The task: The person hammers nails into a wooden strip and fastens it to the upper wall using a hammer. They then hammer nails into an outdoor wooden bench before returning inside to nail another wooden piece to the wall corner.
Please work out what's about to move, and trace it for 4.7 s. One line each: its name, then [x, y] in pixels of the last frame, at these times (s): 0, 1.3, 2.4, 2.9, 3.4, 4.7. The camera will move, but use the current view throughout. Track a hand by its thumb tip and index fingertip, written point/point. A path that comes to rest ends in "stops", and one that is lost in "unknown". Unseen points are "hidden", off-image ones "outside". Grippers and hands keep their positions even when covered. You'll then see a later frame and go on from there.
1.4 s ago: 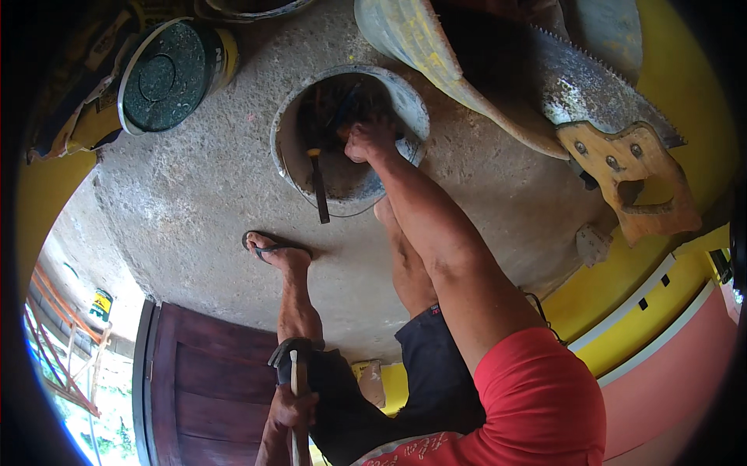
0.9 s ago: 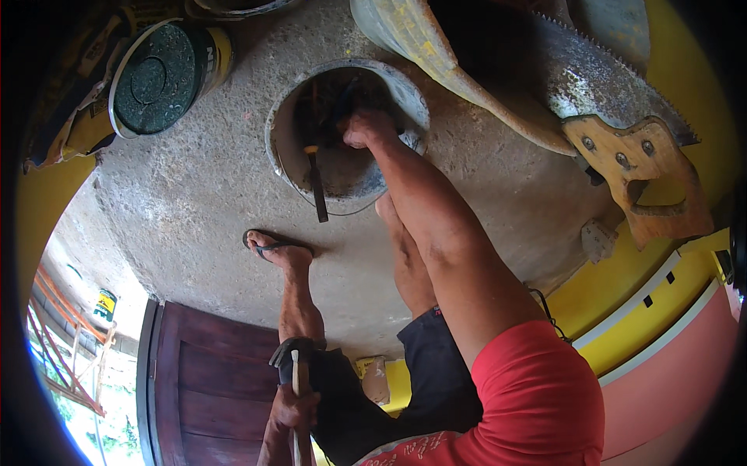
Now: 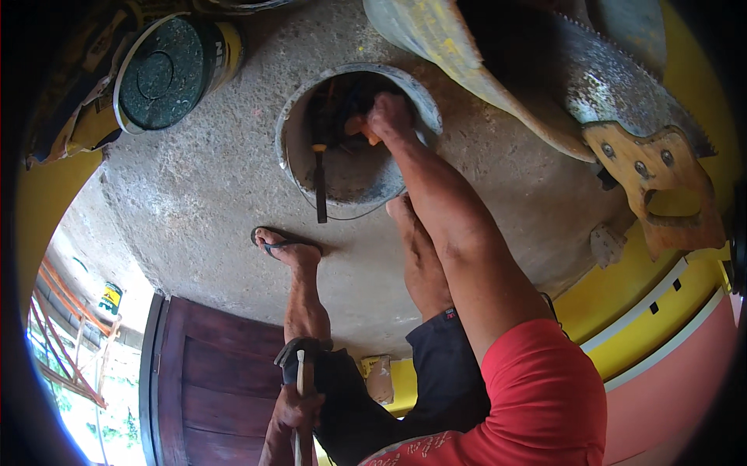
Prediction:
claw hammer with wooden handle: [305, 379] [308, 378] outside outside [95, 426] hidden
metal nail: hidden hidden hidden outside [90, 420] hidden
left hand: [322, 397]/[317, 403] [325, 397]/[320, 401] outside outside [92, 427]/[95, 426] unknown
right hand: [369, 114]/[373, 113] [371, 111]/[365, 115] outside outside [87, 421]/[85, 416] unknown

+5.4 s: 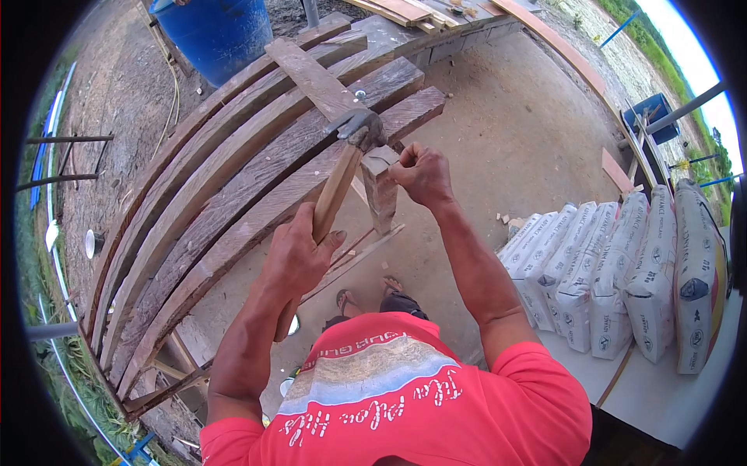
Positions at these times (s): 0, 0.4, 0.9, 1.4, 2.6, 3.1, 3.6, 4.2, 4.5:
right hand: [395, 167]/[406, 166] [394, 169]/[404, 171] [396, 168]/[405, 168] [394, 170]/[404, 168] [394, 171]/[407, 169] [395, 176]/[397, 179] stops

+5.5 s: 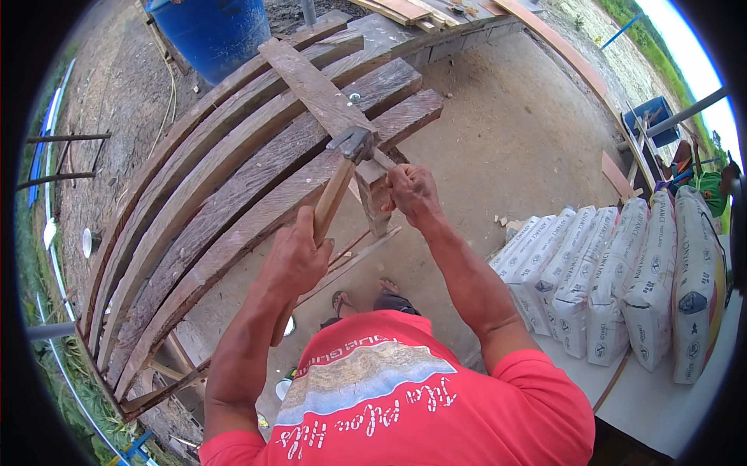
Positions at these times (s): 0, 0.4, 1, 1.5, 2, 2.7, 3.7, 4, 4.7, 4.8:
claw hammer with wooden handle: [331, 198] [328, 197] [337, 201] [331, 194] [329, 198] [378, 350] [556, 447] [587, 427] [616, 402] [623, 397]
metal nail: hidden hidden hidden hidden hidden hidden hidden [581, 434] [661, 372] [672, 360]
left hand: [329, 242]/[313, 220] [331, 242]/[314, 222] [335, 245]/[319, 226] [328, 240]/[311, 219] [331, 248]/[315, 234] [364, 367]/[355, 352] [550, 453]/[552, 444] [578, 439]/[580, 428] [611, 416]/[608, 414] [618, 410]/[615, 407]
right hand: [390, 170]/[390, 187] [393, 168]/[391, 185] [391, 168]/[391, 186] [390, 163]/[393, 180] [387, 167]/[388, 180] [442, 392]/[444, 388] [547, 452]/[546, 450] [583, 432]/[583, 430] [676, 356]/[676, 354] [688, 347]/[688, 345]

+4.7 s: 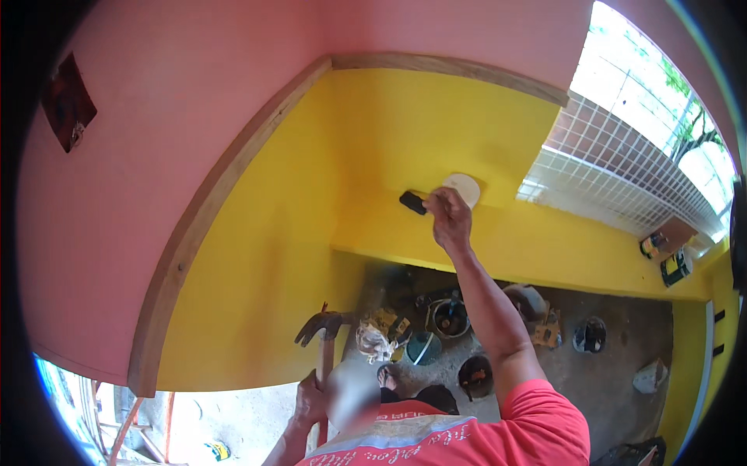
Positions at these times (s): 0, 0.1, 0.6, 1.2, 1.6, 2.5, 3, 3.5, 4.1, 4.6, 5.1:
claw hammer with wooden handle: [326, 359] [322, 344] [342, 251] [352, 118] [356, 110] [367, 131] [377, 126] [345, 110] [388, 184] [386, 259] [371, 377]
metal nail: [381, 255] [373, 217] [339, 59] hidden hidden [342, 65] stops
left hand: [342, 385]/[329, 382] [339, 370]/[327, 367] [360, 267]/[347, 263] [359, 133]/[349, 134] [360, 129]/[353, 128] [366, 151]/[356, 145] [365, 133]/[359, 130] [354, 133]/[346, 128] [393, 201]/[385, 199] [402, 277]/[393, 275] [391, 388]/[384, 390]
right hand: [437, 196]/[436, 195] [421, 160]/[420, 158] [344, 58]/[347, 56] [348, 62]/[341, 63] [352, 62]/[341, 63] [372, 67]/[356, 53] [377, 68]/[366, 53] [379, 68]/[367, 52] [362, 61]/[361, 53] [354, 74]/[353, 70] [381, 198]/[386, 198]

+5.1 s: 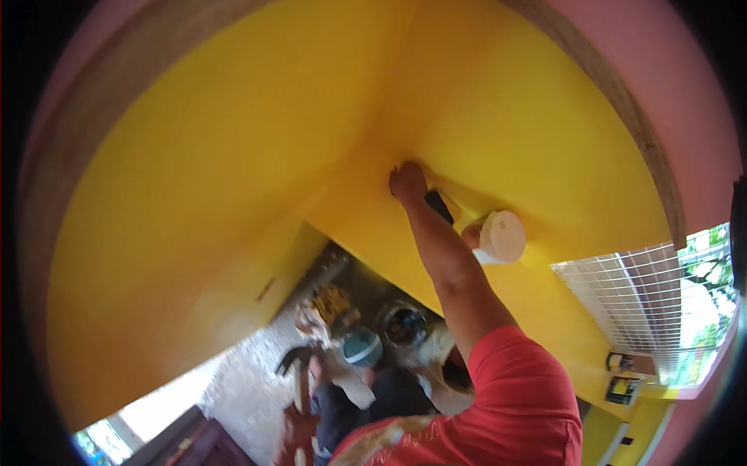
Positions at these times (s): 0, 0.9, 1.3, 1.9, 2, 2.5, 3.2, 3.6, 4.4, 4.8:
claw hammer with wooden handle: [302, 391] [393, 252] [426, 147] [458, 64] [456, 64] [469, 82] [465, 79] [471, 89] [466, 65] [469, 77]
left hand: [320, 414]/[312, 409] [402, 293]/[392, 274] [446, 184]/[431, 166] [446, 93]/[435, 81] [447, 88]/[435, 76] [448, 102]/[441, 93] [435, 106]/[430, 89] [437, 99]/[431, 81] [429, 104]/[426, 84] [435, 109]/[429, 96]
right hand: [400, 173]/[406, 175] outside outside outside outside outside outside outside outside outside

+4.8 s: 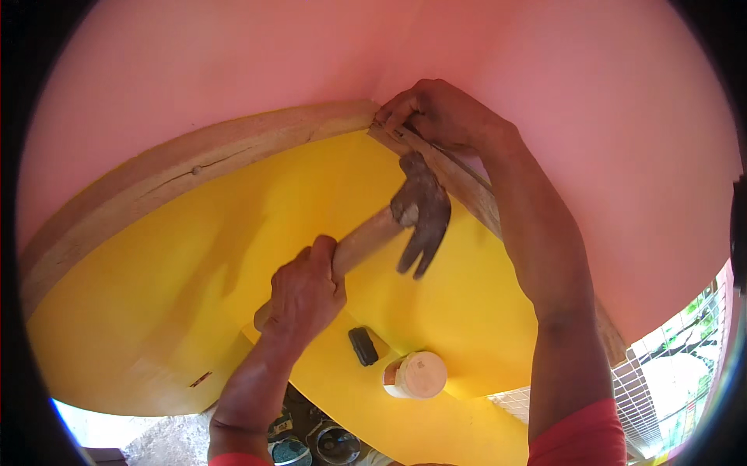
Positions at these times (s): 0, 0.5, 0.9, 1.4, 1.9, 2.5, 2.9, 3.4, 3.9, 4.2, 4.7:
claw hammer with wooden handle: [370, 236] [366, 247] [369, 249] [366, 206] [391, 257] [384, 215] [396, 234] [355, 202] [355, 207] [339, 192] [385, 225]
left hand: [337, 264]/[330, 253] [330, 264]/[328, 249] [328, 249]/[324, 236] [333, 239]/[329, 227] [340, 245]/[337, 235] [342, 244]/[343, 227] [355, 250]/[355, 232] [340, 239]/[338, 221] [331, 244]/[327, 229] [322, 234]/[317, 217] [352, 249]/[349, 232]
right hand: [419, 122]/[393, 128] [481, 205]/[481, 173] [480, 202]/[478, 180] [483, 200]/[480, 177] [484, 204]/[482, 178] [483, 205]/[480, 181] [485, 206]/[483, 178] [483, 202]/[480, 179] [482, 204]/[480, 179] [481, 202]/[477, 179] [489, 203]/[486, 176]

